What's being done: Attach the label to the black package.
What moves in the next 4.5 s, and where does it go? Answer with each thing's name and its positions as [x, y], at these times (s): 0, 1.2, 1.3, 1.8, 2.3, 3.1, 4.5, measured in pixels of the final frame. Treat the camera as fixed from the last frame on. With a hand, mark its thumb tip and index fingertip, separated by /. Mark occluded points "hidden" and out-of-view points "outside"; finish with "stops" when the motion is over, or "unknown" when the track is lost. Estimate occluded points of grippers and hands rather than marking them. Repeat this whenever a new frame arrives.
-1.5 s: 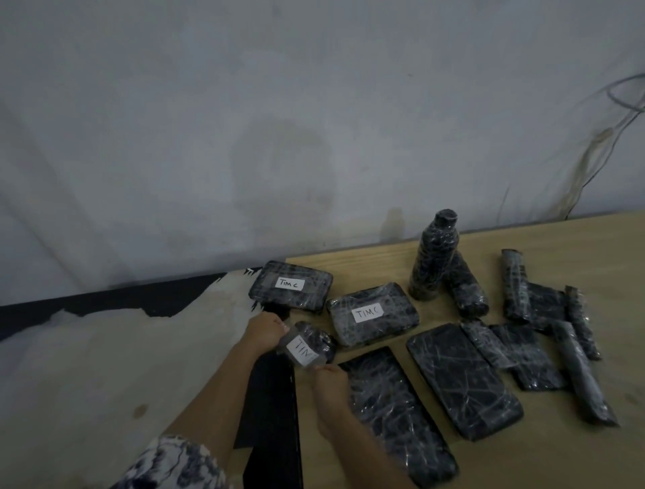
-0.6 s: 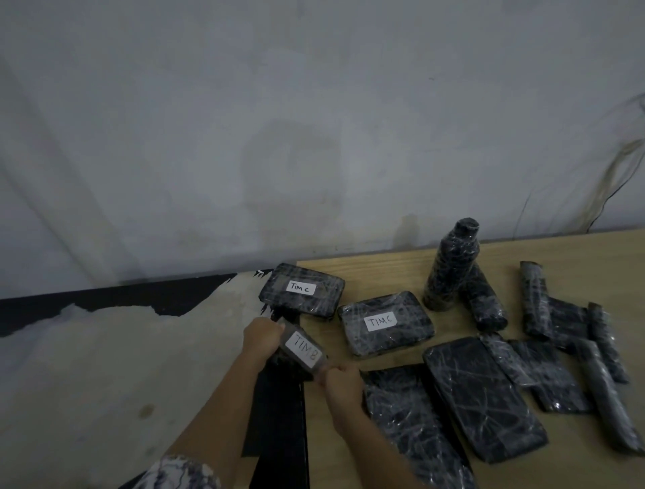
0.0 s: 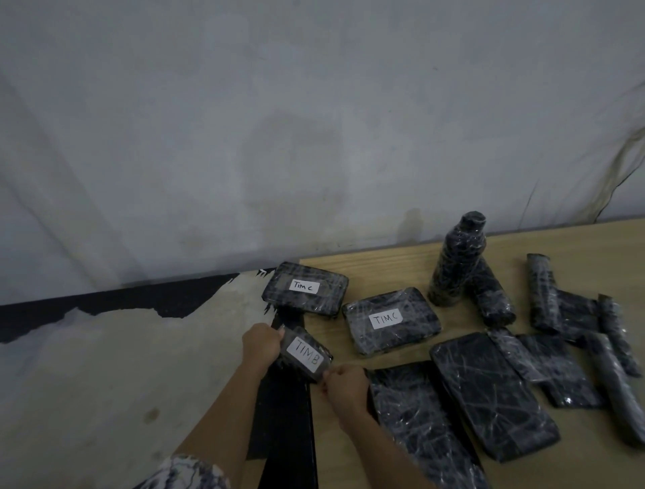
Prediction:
small black wrapped package: [303, 354] [307, 348] [309, 347] [304, 343] [304, 346] [324, 364] [324, 364]
white TIM B label: [305, 354] [310, 351] [312, 351] [305, 346] [302, 345] [325, 365] [325, 365]
left hand: [280, 327]/[278, 344] [299, 331]/[288, 321] [304, 334]/[285, 322] [300, 336]/[297, 339] [294, 335]/[288, 341] [290, 332]/[291, 349] [175, 422]/[167, 394]
right hand: [330, 379]/[322, 384] [323, 355]/[321, 352] [310, 357]/[327, 358] [316, 345]/[312, 358] [318, 340]/[318, 358] [338, 378]/[343, 373] [219, 427]/[230, 412]

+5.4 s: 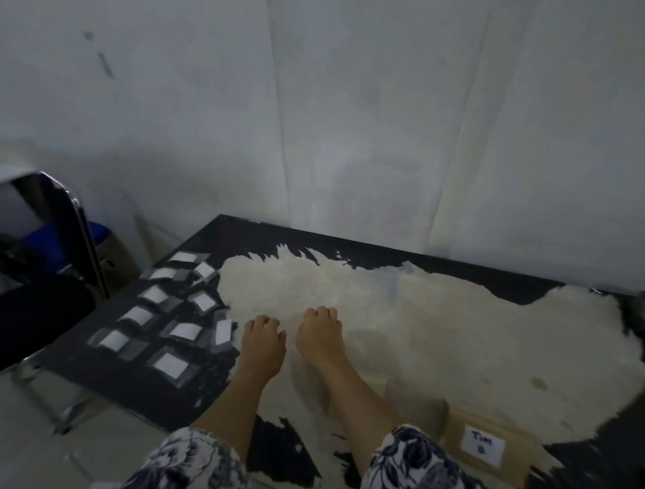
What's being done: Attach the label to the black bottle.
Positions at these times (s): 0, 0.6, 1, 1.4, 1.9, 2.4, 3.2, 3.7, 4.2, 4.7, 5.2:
white TIM C label: [223, 332] [216, 322] [213, 322] [231, 318] [223, 309] [221, 308] [217, 287] [257, 297] [444, 335] outside outside
left hand: [283, 324]/[277, 316] [213, 328]/[216, 319] [204, 330]/[210, 328] [201, 325]/[212, 320] [200, 317]/[203, 310] [214, 325]/[209, 310] [227, 294]/[234, 297] [259, 296]/[263, 298] [412, 326]/[417, 327] [613, 376]/[616, 375] outside
right hand: [309, 318]/[307, 317] [232, 329]/[233, 330] [227, 331]/[234, 331] [247, 334]/[245, 334] [242, 325]/[238, 324] [243, 326]/[232, 326] [237, 298]/[240, 310] [278, 310]/[274, 311] [464, 347]/[458, 344] outside outside

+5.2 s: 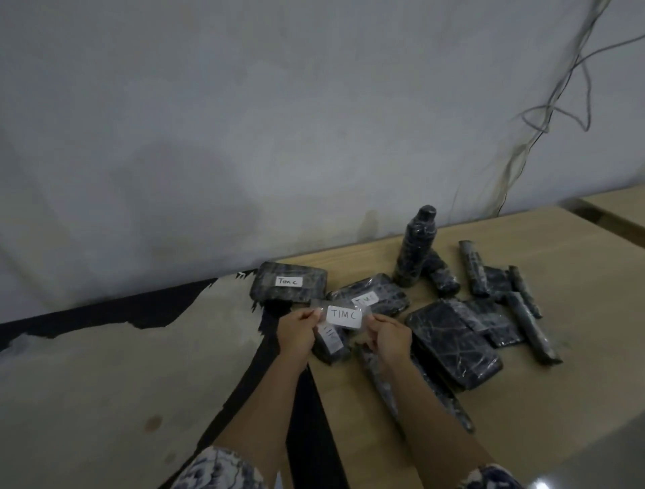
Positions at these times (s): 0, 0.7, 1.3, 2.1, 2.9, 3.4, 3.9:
white TIM C label: [344, 317] [433, 260] [429, 252] [422, 251] [419, 251] [423, 245] [417, 241]
left hand: [316, 310]/[318, 311] [409, 263]/[409, 261] [402, 259]/[405, 261] [394, 253]/[401, 255] [396, 248]/[399, 247] [414, 232]/[405, 230] [417, 244]/[400, 227]
right hand: [366, 319]/[364, 319] [448, 260]/[444, 260] [435, 252]/[437, 251] [430, 245]/[426, 243] [423, 243]/[416, 242] [424, 245]/[418, 236] [418, 237]/[412, 242]

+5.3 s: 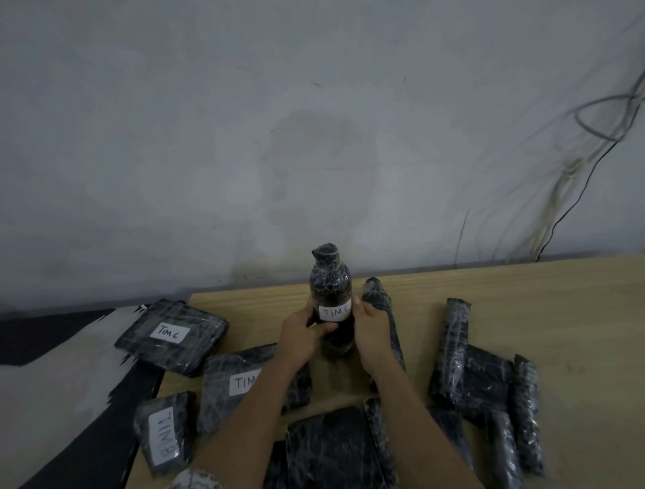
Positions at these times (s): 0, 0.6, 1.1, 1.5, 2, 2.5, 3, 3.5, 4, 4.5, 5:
left hand: [332, 325]/[325, 305] [335, 335]/[330, 309] [327, 362]/[286, 315] [218, 403]/[178, 358] outside outside outside outside outside outside outside
right hand: [353, 298]/[338, 308] [361, 327]/[348, 314] [368, 341]/[370, 341] [290, 382]/[311, 363] outside outside outside outside outside outside outside

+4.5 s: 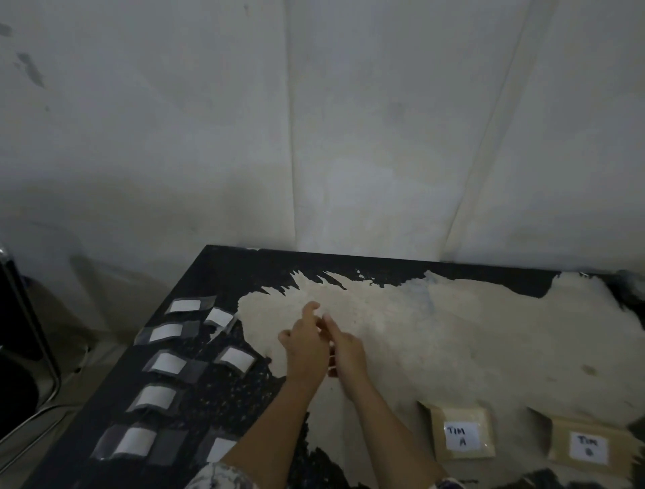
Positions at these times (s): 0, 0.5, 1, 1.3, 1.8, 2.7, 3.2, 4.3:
white TIM B label: [319, 317] [356, 328] [395, 335] [458, 334] [537, 335] outside outside outside
left hand: [319, 318]/[317, 302] [337, 326]/[338, 326] [379, 340]/[378, 335] [437, 334]/[441, 331] [509, 332]/[509, 329] outside outside outside
right hand: [325, 317]/[316, 341] [364, 324]/[355, 329] [413, 329]/[410, 329] [474, 333]/[474, 333] [555, 331]/[553, 331] outside outside outside

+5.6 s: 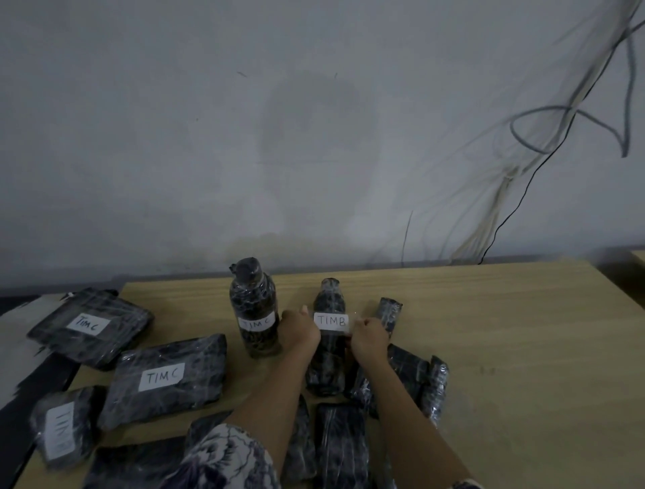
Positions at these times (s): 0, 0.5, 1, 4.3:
white TIM B label: [331, 322] [331, 322] [331, 322] [317, 323]
left hand: [301, 306]/[297, 321] [307, 310]/[301, 321] [304, 318]/[289, 322] [305, 332]/[306, 364]
right hand: [361, 319]/[352, 329] [354, 335]/[358, 335] [354, 328]/[358, 325] [335, 340]/[337, 344]

